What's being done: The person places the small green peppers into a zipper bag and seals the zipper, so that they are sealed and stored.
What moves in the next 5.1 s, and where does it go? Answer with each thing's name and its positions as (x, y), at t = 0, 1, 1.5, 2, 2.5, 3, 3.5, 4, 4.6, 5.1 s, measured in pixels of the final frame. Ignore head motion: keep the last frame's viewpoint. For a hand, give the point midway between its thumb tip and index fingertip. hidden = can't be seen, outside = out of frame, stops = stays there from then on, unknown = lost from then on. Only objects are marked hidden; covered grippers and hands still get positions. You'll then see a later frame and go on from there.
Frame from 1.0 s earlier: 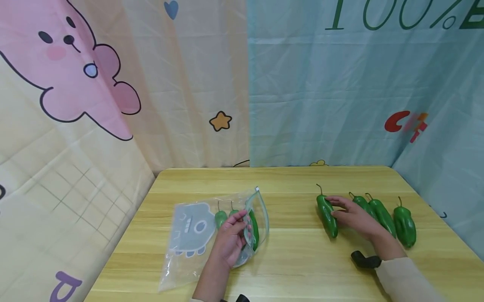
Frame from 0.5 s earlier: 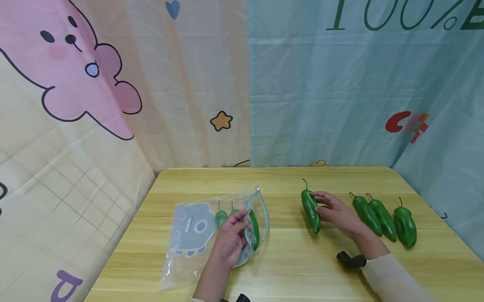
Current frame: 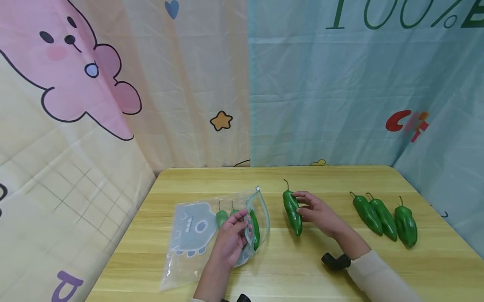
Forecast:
green pepper: (293, 211) (263, 218) (259, 222) (260, 222) (261, 223) (259, 227) (257, 227) (254, 228) (258, 230) (258, 230)
green pepper: (222, 221) (222, 221) (222, 221) (222, 221) (222, 221) (222, 221) (217, 225) (211, 227) (215, 227) (215, 227)
green pepper: (235, 214) (235, 214) (235, 214) (235, 214) (235, 214) (235, 214) (229, 216) (223, 218) (228, 217) (228, 217)
green pepper: (255, 229) (255, 229) (255, 229) hidden hidden hidden (241, 217) (235, 216) (240, 215) (240, 215)
right hand: (293, 204) (262, 210) (260, 214) (259, 207) (259, 208) (258, 213) (256, 214) (256, 211) (269, 205) (301, 194)

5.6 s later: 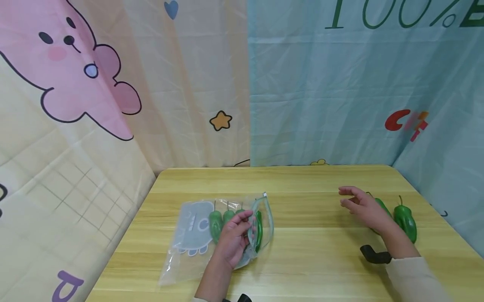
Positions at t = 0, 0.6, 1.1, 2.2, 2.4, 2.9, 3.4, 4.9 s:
green pepper: (367, 213) (367, 213) (367, 213) (357, 212) (357, 212) (346, 210) (335, 207) (284, 209)
right hand: (340, 195) (374, 196) (368, 202) (355, 202) (355, 202) (344, 202) (333, 199) (284, 203)

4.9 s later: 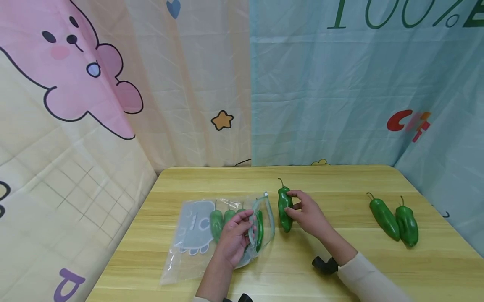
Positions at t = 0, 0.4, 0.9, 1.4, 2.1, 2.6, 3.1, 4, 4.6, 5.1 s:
green pepper: (259, 229) (259, 229) (259, 229) (259, 229) (259, 229) (253, 227) (247, 224) (243, 224) stops
green pepper: (285, 209) (273, 211) (271, 219) (270, 224) (266, 227) (265, 229) (260, 228) stops
green pepper: (229, 216) (229, 216) (229, 216) (229, 216) (229, 216) (229, 216) (222, 222) stops
green pepper: (241, 214) (241, 214) (241, 214) (241, 214) (241, 214) (241, 214) (233, 216) stops
right hand: (285, 203) (273, 205) (271, 211) (270, 215) (267, 217) (266, 215) (262, 215) (267, 213) (311, 206) (348, 200)

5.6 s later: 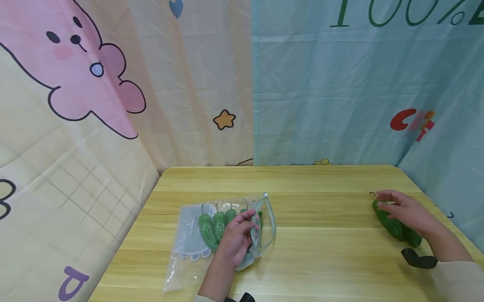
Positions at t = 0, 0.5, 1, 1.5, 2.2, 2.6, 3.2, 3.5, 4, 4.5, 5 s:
clear zipper bag: (218, 239) (218, 239) (217, 237) (218, 234) (223, 229) stops
green pepper: (388, 220) (388, 220) (383, 219) (380, 220) (375, 218) (356, 213) (330, 209) (319, 208) (304, 205) (285, 206) (277, 216)
right hand: (377, 199) (389, 203) (383, 206) (379, 211) (374, 210) (356, 204) (329, 202) (318, 201) (303, 198) (285, 198) (278, 205)

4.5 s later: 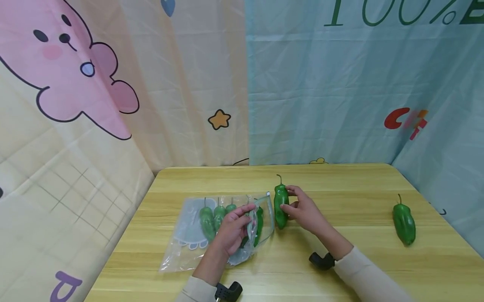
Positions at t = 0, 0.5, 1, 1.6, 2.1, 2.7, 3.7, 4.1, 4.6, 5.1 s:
green pepper: (245, 232) (245, 232) (245, 232) (245, 232) (243, 222) (237, 221) stops
green pepper: (258, 226) (258, 226) (258, 226) (258, 226) (253, 224) (247, 225) stops
green pepper: (281, 206) (272, 216) (271, 224) (266, 227) (264, 228) (259, 227) stops
green pepper: (219, 218) (219, 218) (219, 218) (219, 218) (219, 218) (213, 223) stops
green pepper: (231, 211) (231, 211) (231, 211) (231, 211) (231, 211) (224, 216) stops
right hand: (281, 198) (274, 204) (271, 215) (267, 219) (267, 216) (266, 214) (281, 210) (304, 207) (342, 200) (388, 201)

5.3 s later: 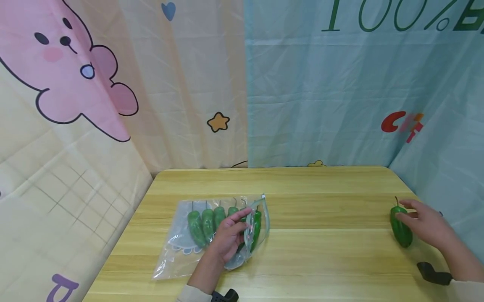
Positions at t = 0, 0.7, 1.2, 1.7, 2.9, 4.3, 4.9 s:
green pepper: (401, 226) (402, 227) (402, 226) (401, 227) (356, 213) (285, 210) (272, 213)
right hand: (399, 207) (406, 212) (403, 216) (402, 215) (351, 203) (282, 204) (269, 205)

